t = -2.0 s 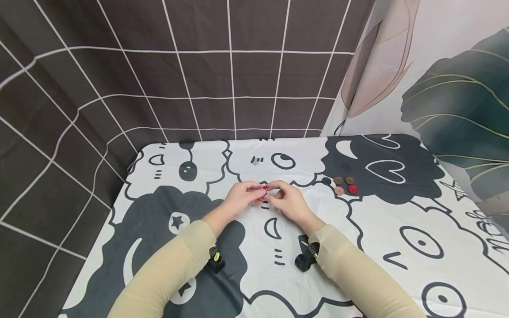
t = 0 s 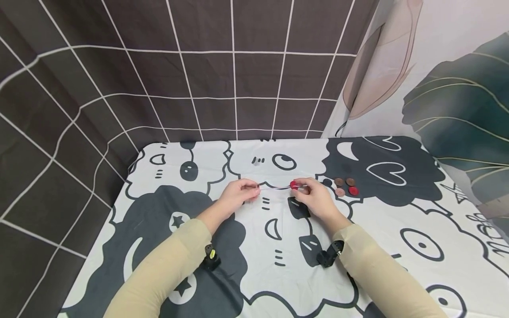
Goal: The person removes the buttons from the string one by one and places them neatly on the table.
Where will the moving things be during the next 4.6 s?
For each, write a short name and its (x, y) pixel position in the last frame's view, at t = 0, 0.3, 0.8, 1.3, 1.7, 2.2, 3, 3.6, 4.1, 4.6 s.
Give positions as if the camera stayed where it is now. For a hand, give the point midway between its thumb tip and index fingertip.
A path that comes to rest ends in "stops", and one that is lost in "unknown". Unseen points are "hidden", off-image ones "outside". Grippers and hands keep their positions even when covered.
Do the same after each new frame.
red button: (293, 185) (299, 184) (306, 184) (315, 184) (321, 184) (324, 186) (328, 190) stops
thin white string: (275, 189) (277, 189) (280, 189) (283, 191) (284, 194) stops
right hand: (297, 187) (303, 186) (309, 186) (319, 186) (325, 186) (329, 188) (334, 193) (334, 194) (334, 191) (330, 189)

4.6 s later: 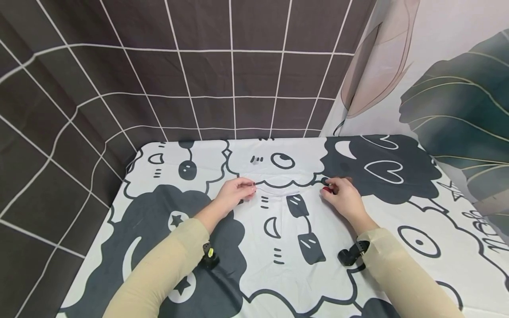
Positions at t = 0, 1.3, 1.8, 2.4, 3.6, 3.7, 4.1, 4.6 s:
thin white string: (282, 194) (281, 195) (279, 194) (273, 195) (265, 193) (265, 194) stops
right hand: (329, 187) (307, 188) (300, 188) (289, 188) (274, 188) (272, 189) (267, 192) (265, 194)

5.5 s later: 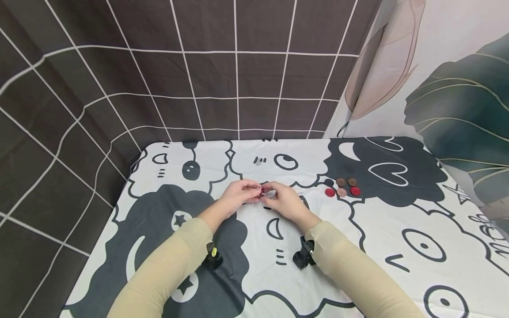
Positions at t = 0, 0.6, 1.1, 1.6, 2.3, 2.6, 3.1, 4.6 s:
dark maroon button: (262, 191) (265, 190) (269, 190) (276, 189) (281, 189) (284, 189) (290, 189) (310, 188)
thin white string: (263, 193) (263, 193) (264, 192) (267, 191) (270, 191) (271, 191) (274, 191) (283, 193)
right hand: (265, 193) (268, 192) (272, 192) (277, 192) (282, 191) (285, 191) (291, 191) (313, 191)

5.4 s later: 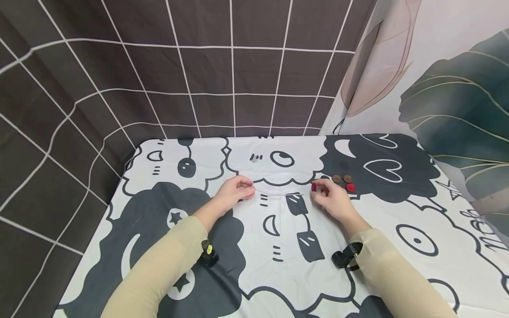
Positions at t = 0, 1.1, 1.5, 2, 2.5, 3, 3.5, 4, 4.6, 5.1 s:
dark maroon button: (314, 187) (326, 191) (328, 194) (329, 195) stops
right hand: (317, 189) (331, 195) (333, 197) (332, 198) (332, 199) (332, 200) (333, 201) (333, 201) (333, 199) (330, 197)

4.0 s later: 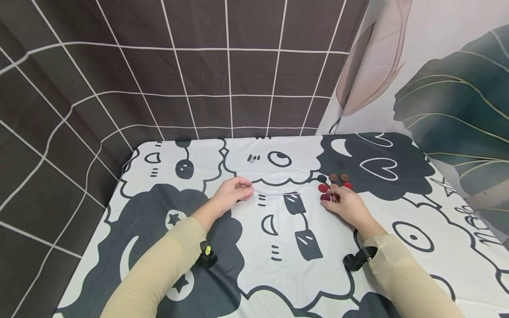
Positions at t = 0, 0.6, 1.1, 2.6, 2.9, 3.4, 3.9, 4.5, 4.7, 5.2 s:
thin white string: (279, 193) (279, 194) (279, 194) (278, 194) (278, 194) (277, 194) (276, 195) (274, 195) (274, 195) (268, 195)
right hand: (330, 200) (330, 198) (328, 196) (306, 193) (304, 193) (298, 194) (293, 195) (287, 195) (285, 194) (278, 192)

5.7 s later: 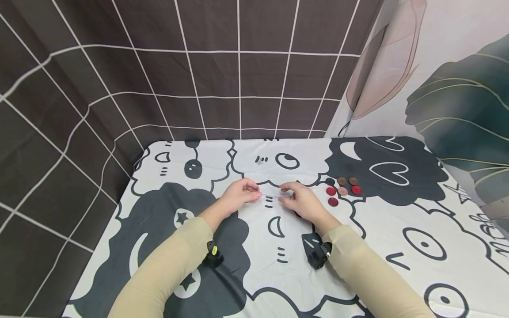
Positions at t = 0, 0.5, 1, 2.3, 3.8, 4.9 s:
pale pink button: hidden hidden hidden (261, 192) (266, 193) (277, 191)
right hand: (283, 194) (280, 194) (276, 194) (264, 194) (270, 194) (281, 195)

